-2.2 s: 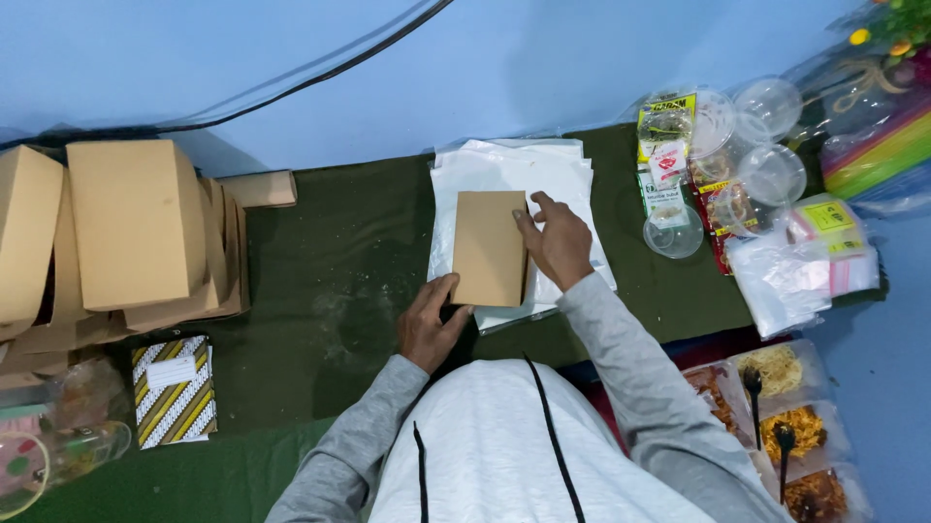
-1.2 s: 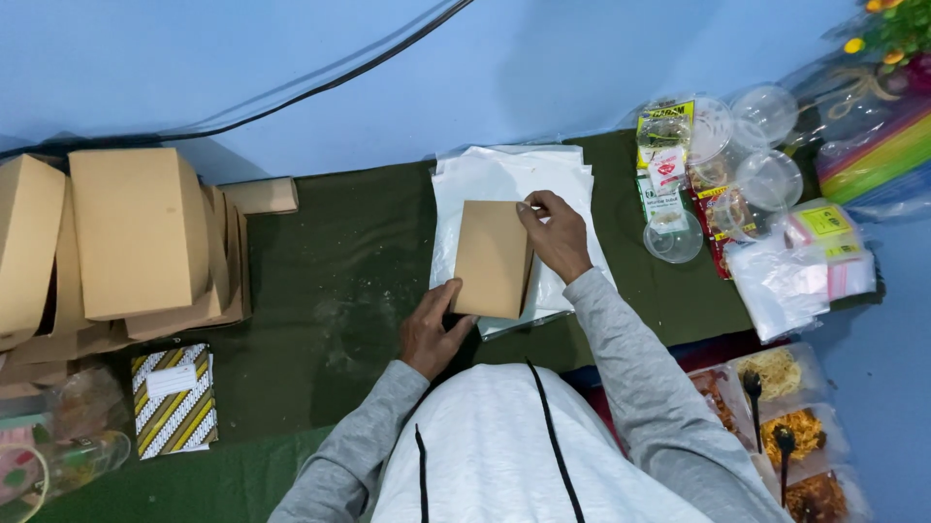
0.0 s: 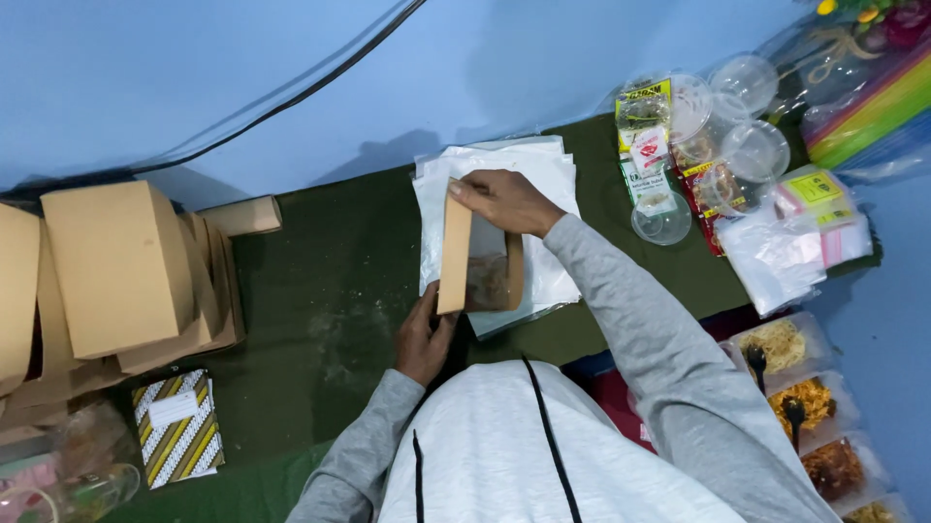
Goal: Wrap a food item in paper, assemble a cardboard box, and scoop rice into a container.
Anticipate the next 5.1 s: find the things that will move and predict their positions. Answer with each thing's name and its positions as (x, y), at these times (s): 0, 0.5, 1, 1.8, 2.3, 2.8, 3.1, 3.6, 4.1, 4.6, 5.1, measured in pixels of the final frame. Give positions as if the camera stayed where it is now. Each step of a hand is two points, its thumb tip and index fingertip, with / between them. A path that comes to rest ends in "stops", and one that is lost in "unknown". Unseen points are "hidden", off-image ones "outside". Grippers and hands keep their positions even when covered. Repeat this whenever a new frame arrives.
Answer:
left hand: (445, 315)/(436, 282) (446, 313)/(437, 281) (466, 317)/(444, 282) (472, 317)/(447, 283) (472, 316)/(450, 283) (475, 317)/(455, 285) (474, 319)/(442, 280) (475, 318)/(463, 285) stops
right hand: (446, 188)/(452, 191) (436, 184)/(439, 181) (504, 190)/(500, 186) (504, 208)/(504, 190) (505, 198)/(505, 194) (503, 209)/(507, 193) (529, 249)/(526, 232) (535, 288)/(527, 265) (524, 289)/(524, 278) (535, 306)/(521, 280) (528, 303)/(524, 293)

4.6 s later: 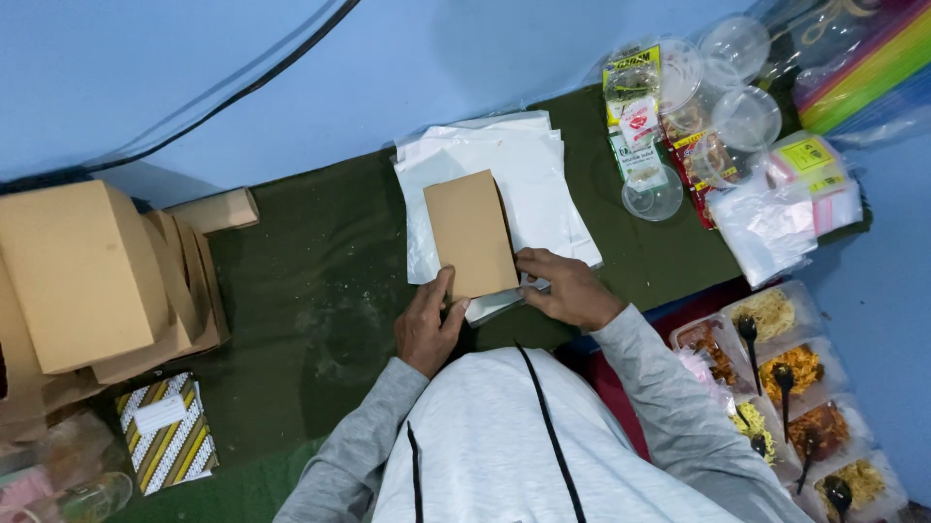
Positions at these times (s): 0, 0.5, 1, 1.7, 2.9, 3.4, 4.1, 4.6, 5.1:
small brown cardboard food box: (470, 237) (471, 235) (472, 234) (471, 235) (473, 238) (469, 239) (458, 237) (360, 216) (362, 217)
left hand: (466, 301)/(449, 268) (465, 300)/(448, 265) (467, 299)/(449, 266) (465, 299)/(448, 265) (465, 297)/(446, 264) (456, 283)/(432, 255) (439, 272)/(423, 247) (345, 247)/(332, 238) (341, 242)/(325, 233)
right hand: (526, 290)/(510, 263) (518, 286)/(514, 277) (515, 284)/(517, 282) (523, 273)/(520, 274) (496, 183)/(493, 172) (496, 210)/(502, 182) (476, 237)/(483, 201) (370, 211)/(376, 178) (376, 229)/(388, 195)

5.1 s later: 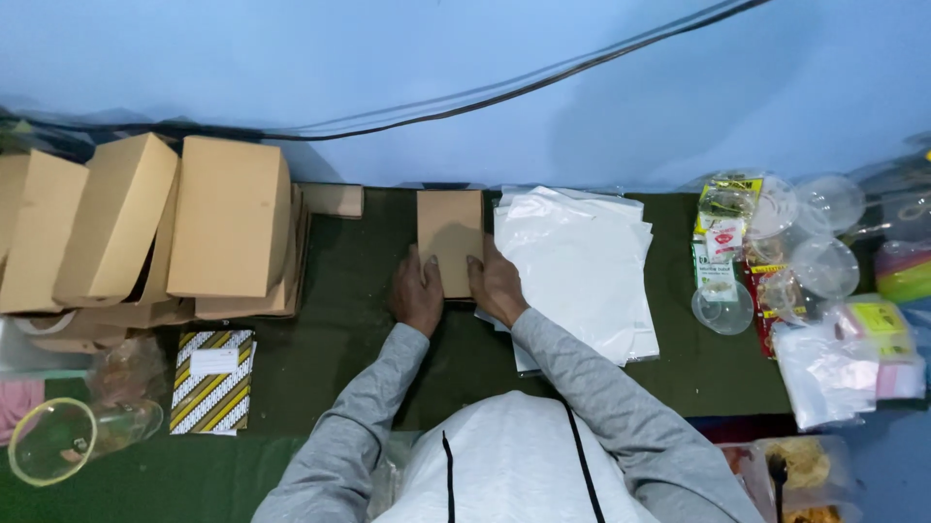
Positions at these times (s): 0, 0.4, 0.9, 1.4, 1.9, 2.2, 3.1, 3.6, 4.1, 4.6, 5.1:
white wrapping paper sheet: (575, 276) (575, 276) (575, 276) (598, 271) (593, 278) (594, 279) (574, 281) stops
clear round plastic cup: (722, 307) (722, 307) (722, 307) (722, 307) (722, 307) (722, 307) (722, 307) (722, 307) (705, 308) (662, 394) (607, 453)
left hand: (431, 259)/(415, 246) (424, 259)/(406, 250) (433, 319)/(427, 311) (470, 333)/(463, 324) (470, 343)/(464, 332) (473, 347)/(467, 335) (508, 346)/(506, 336) (510, 347)/(507, 341) (535, 389)/(527, 398) (592, 411)/(591, 378) (625, 446)/(616, 448)
right hand: (467, 258)/(484, 231) (471, 254)/(486, 230) (629, 299)/(638, 293) (607, 332)/(621, 342) (636, 329)/(643, 329) (638, 333)/(644, 332) (638, 321)/(645, 318) (708, 323)/(711, 329) (724, 321)/(719, 325) (694, 405)/(694, 399) (631, 477)/(629, 478)

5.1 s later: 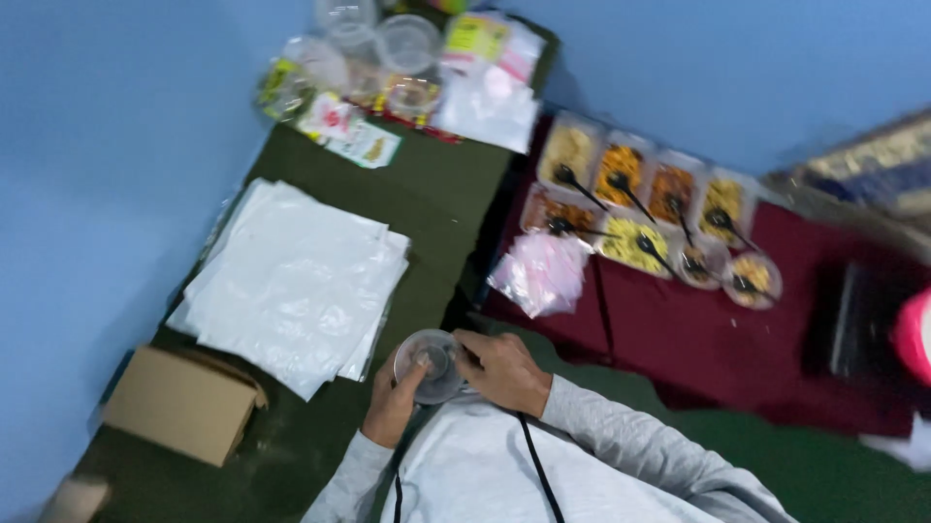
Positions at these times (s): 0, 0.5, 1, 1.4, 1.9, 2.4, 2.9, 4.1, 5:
clear round plastic cup: (431, 366) (479, 393) (511, 401) (619, 406) (738, 414) (815, 409) (809, 408) outside (852, 369)
left hand: (424, 354)/(437, 350) (474, 375)/(482, 368) (499, 388)/(504, 378) (619, 385)/(625, 379) (733, 388)/(733, 397) (763, 374)/(771, 409) (786, 373)/(795, 395) (906, 357)/(913, 372) (851, 339)/(859, 355)
right hand: (458, 356)/(458, 358) (510, 395)/(508, 392) (552, 401)/(548, 402) (659, 410)/(645, 401) (778, 431)/(774, 438) (838, 429)/(826, 415) (850, 427)/(854, 409) outside outside

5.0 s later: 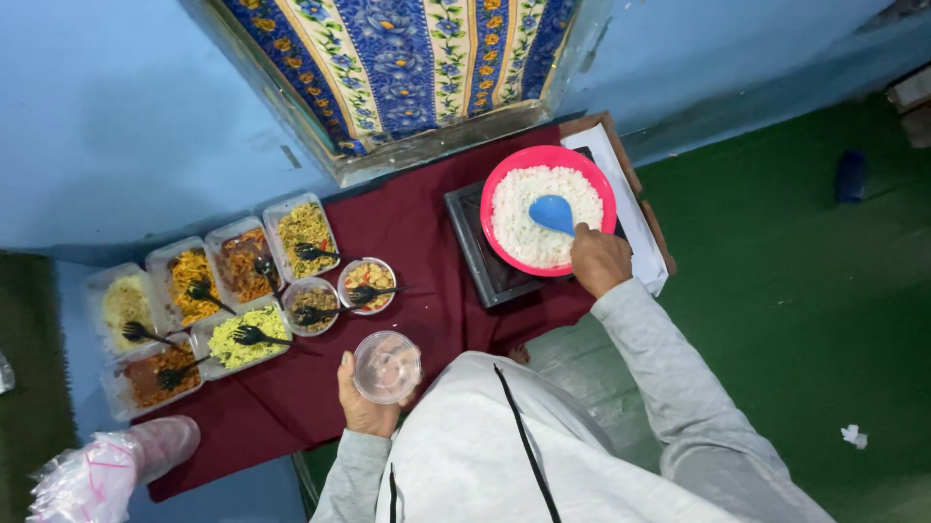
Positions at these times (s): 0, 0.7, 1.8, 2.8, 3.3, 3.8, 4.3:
clear round plastic cup: (387, 366) (397, 360) (409, 350) (474, 278) (484, 295) (489, 299) (485, 308)
blue plastic rice paddle: (556, 216) (578, 181) (556, 206) (549, 218) (549, 215) (549, 240) (557, 218)
left hand: (346, 354)/(394, 342) (359, 342)/(408, 340) (376, 330)/(423, 332) (444, 251)/(483, 258) (456, 274)/(493, 279) (460, 279)/(495, 282) (455, 288)/(490, 293)
right hand: (585, 246)/(585, 242) (597, 210)/(597, 205) (578, 230)/(576, 224) (578, 239)/(573, 233) (579, 245)/(575, 232) (578, 263)/(577, 257) (584, 248)/(582, 233)

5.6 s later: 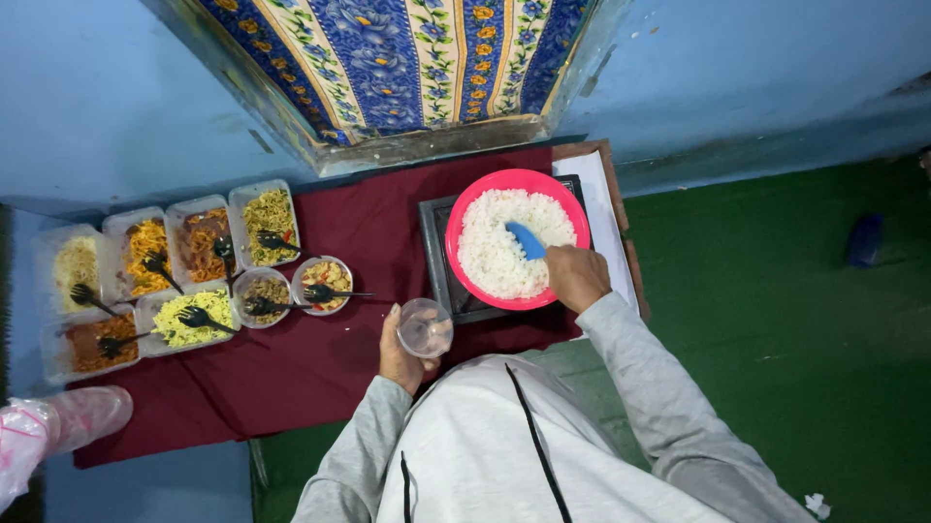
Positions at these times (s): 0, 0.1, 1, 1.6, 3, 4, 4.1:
clear round plastic cup: (423, 328) (423, 328) (438, 322) (466, 292) (471, 293) (435, 311) (433, 314)
blue plastic rice paddle: (528, 241) (529, 245) (539, 251) (552, 253) (481, 292) (534, 225) (530, 221)
left hand: (394, 305)/(431, 314) (393, 306)/(431, 315) (408, 296)/(449, 304) (436, 269)/(469, 279) (440, 262)/(479, 270) (403, 289)/(444, 291) (401, 293)/(443, 295)
right hand: (556, 267)/(553, 268) (548, 263)/(550, 271) (565, 270)/(558, 269) (582, 277)/(574, 276) (515, 323)/(514, 307) (561, 251)/(563, 239) (557, 246)/(557, 233)

